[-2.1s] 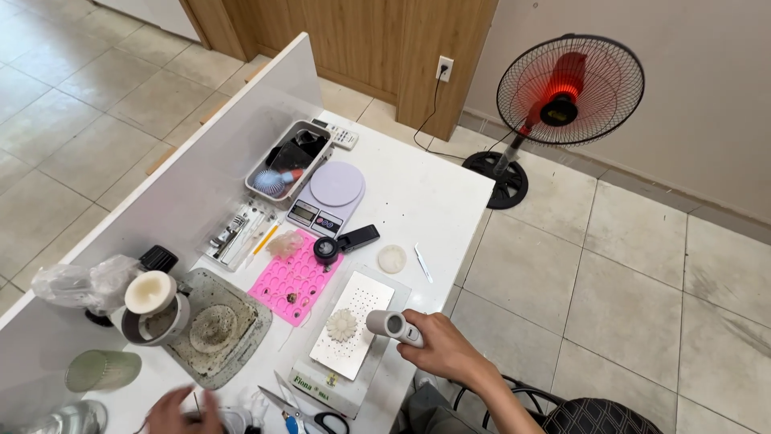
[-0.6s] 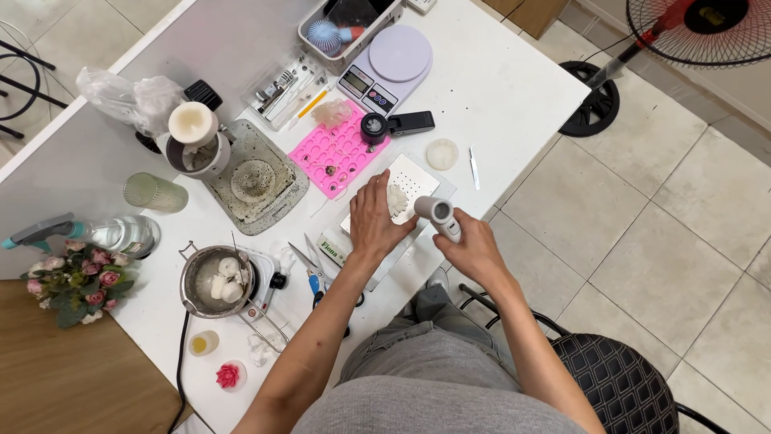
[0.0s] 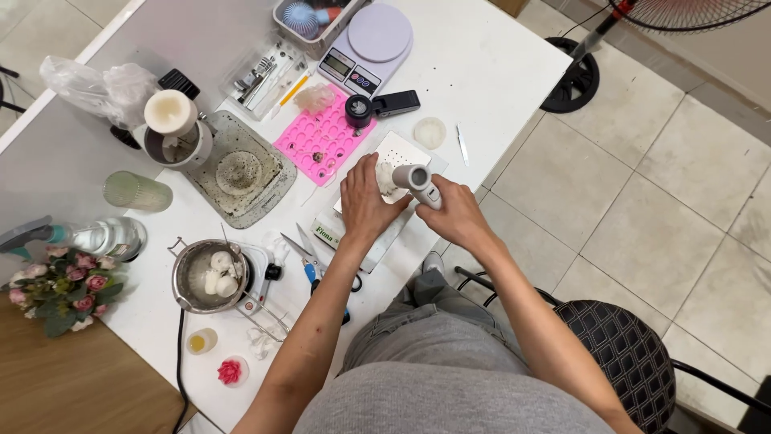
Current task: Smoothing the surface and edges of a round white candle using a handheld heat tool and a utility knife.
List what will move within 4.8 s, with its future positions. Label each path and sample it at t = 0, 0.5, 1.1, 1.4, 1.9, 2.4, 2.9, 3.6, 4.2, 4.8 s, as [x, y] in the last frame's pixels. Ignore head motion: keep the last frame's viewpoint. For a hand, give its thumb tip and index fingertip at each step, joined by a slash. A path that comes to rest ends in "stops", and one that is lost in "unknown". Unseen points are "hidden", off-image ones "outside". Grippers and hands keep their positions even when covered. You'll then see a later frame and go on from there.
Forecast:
grey handheld blower tool: [417, 182] [424, 176] [423, 175] [421, 177] [423, 178] [423, 185] [426, 186] [434, 178] [437, 180] [441, 184]
left hand: [410, 197]/[374, 151] [411, 196]/[376, 153] [410, 195]/[376, 152] [410, 197]/[375, 154] [403, 192]/[372, 154] [399, 193]/[374, 160] [402, 192]/[375, 156] [409, 194]/[375, 155] [405, 185]/[392, 156] [407, 195]/[389, 158]
right hand: [422, 209]/[422, 191] [427, 204]/[430, 187] [428, 204]/[429, 184] [430, 205]/[429, 186] [433, 209]/[431, 187] [432, 214]/[429, 196] [434, 213]/[434, 196] [435, 208]/[437, 183] [439, 210]/[442, 185] [442, 213]/[444, 188]

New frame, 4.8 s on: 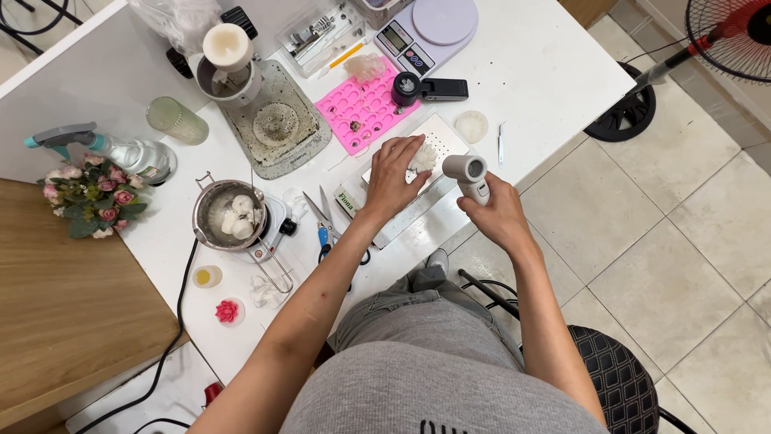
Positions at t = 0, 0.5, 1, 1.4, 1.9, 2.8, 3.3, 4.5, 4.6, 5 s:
grey handheld blower tool: [467, 172] [473, 173] [465, 168] [431, 158] [416, 163] [416, 164] [417, 161] [412, 162] [413, 162] [437, 138]
white flower-shaped candle: [423, 158] [422, 159] [413, 165] [396, 172] [381, 193] [381, 193] [383, 187] [377, 182] [378, 185] [388, 186]
left hand: [430, 177]/[422, 135] [435, 181]/[420, 137] [428, 183]/[405, 142] [419, 181]/[386, 152] [278, 244]/[252, 253] [311, 215]/[284, 207] [403, 196]/[365, 170] [398, 196]/[354, 167] [406, 200]/[349, 170] [407, 200]/[369, 175]
right hand: [462, 201]/[469, 178] [465, 203]/[474, 182] [461, 196]/[465, 178] [445, 183]/[434, 164] [429, 186]/[416, 172] [434, 185]/[416, 168] [437, 185]/[420, 169] [431, 186]/[415, 169] [431, 185]/[416, 168] [449, 168]/[439, 153]

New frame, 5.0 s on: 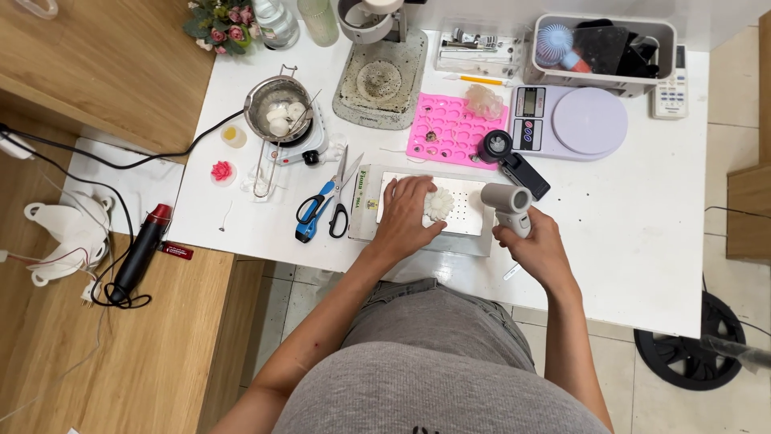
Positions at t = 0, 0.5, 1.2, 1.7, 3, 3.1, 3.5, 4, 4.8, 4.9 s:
grey handheld blower tool: [508, 203] [490, 219] [464, 216] [454, 205] [472, 188] [465, 202] [492, 196] [488, 198] [650, 277] [653, 290]
white flower-shaped candle: [438, 204] [433, 208] [428, 181] [432, 173] [422, 175] [425, 175] [441, 188] [433, 188] hidden hidden
left hand: [444, 227]/[433, 185] [441, 225]/[433, 178] [399, 162]/[428, 158] [394, 157]/[432, 148] [394, 167]/[425, 158] [400, 171]/[424, 158] [429, 193]/[434, 166] [425, 179]/[429, 165] [523, 227]/[528, 218] [515, 229]/[519, 222]
right hand: [496, 231]/[499, 215] [480, 245]/[482, 228] [457, 240]/[462, 220] [460, 230]/[459, 203] [467, 222]/[467, 195] [468, 227]/[466, 196] [490, 229]/[488, 201] [489, 233]/[482, 201] [619, 298]/[622, 275] [618, 308]/[623, 287]

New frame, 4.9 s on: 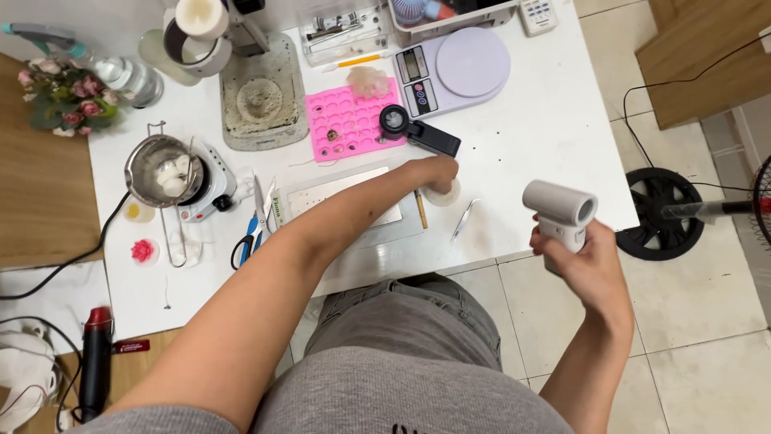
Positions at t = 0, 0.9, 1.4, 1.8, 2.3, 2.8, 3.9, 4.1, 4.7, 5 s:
grey handheld blower tool: [560, 211] [438, 159] [427, 160] [386, 204] [383, 216] [383, 230] [386, 221] [387, 222] [383, 225] [381, 223]
round white candle: [201, 16] outside [278, 95] [336, 206] [329, 211] [336, 215] stops
left hand: [446, 188]/[448, 180] [251, 26]/outside [320, 129]/[266, 71] [371, 230]/[330, 182] [366, 228]/[323, 181] [368, 234]/[333, 183] [365, 235]/[345, 187] [363, 235]/[352, 194] [363, 239]/[351, 195] [365, 241]/[350, 193]
right hand: [537, 239]/[537, 217] [435, 189]/[433, 176] [424, 189]/[424, 172] [396, 225]/[390, 203] [392, 245]/[394, 223] [384, 259]/[391, 232] [383, 255]/[392, 232] [384, 257]/[393, 231] [382, 259]/[388, 233] [380, 258]/[386, 232]

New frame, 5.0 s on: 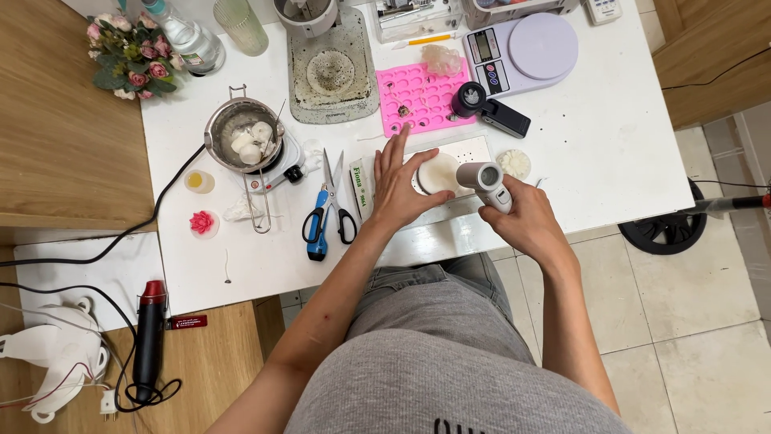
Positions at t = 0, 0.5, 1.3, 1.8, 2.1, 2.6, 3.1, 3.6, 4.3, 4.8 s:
grey handheld blower tool: [483, 180] [492, 183] [489, 177] [489, 178] [490, 178] [488, 178] [487, 180] [492, 183] [503, 192] [497, 196]
left hand: [453, 201]/[437, 155] [437, 171]/[425, 146] [428, 156]/[427, 159] [426, 161]/[423, 162] [426, 160]/[422, 161] [434, 154]/[430, 154] [434, 155]/[429, 155] [438, 153]/[439, 153] [445, 162]/[439, 160] [459, 213]/[457, 164]
right hand: [485, 212]/[484, 189] [491, 213]/[495, 190] [478, 210]/[470, 178] [479, 208]/[471, 183] [479, 208]/[471, 183] [479, 208]/[470, 183] [477, 210]/[470, 185] [481, 213]/[474, 186] [490, 219]/[485, 193] [487, 223]/[486, 202]

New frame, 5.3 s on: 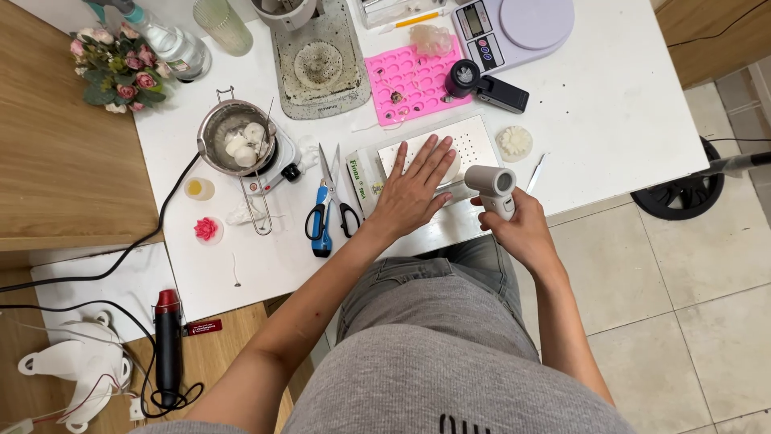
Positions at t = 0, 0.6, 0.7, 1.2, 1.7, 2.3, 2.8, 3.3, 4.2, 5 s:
grey handheld blower tool: [493, 186] [489, 163] [486, 159] [489, 160] [492, 168] [496, 168] [493, 169] [490, 169] [488, 171] [478, 164]
left hand: [450, 197]/[452, 153] [449, 186]/[426, 132] [456, 185]/[426, 131] [454, 181]/[429, 128] [455, 178]/[425, 127] [457, 181]/[418, 132] [456, 187]/[421, 131] [460, 186]/[421, 135] [459, 184]/[423, 134] [456, 193]/[420, 139]
right hand: [485, 215]/[481, 191] [485, 193]/[479, 169] [482, 191]/[477, 168] [482, 193]/[479, 173] [485, 199]/[482, 176] [486, 200]/[483, 177] [485, 199]/[482, 178] [483, 201]/[479, 180] [482, 201]/[481, 185] [477, 194]/[475, 181]

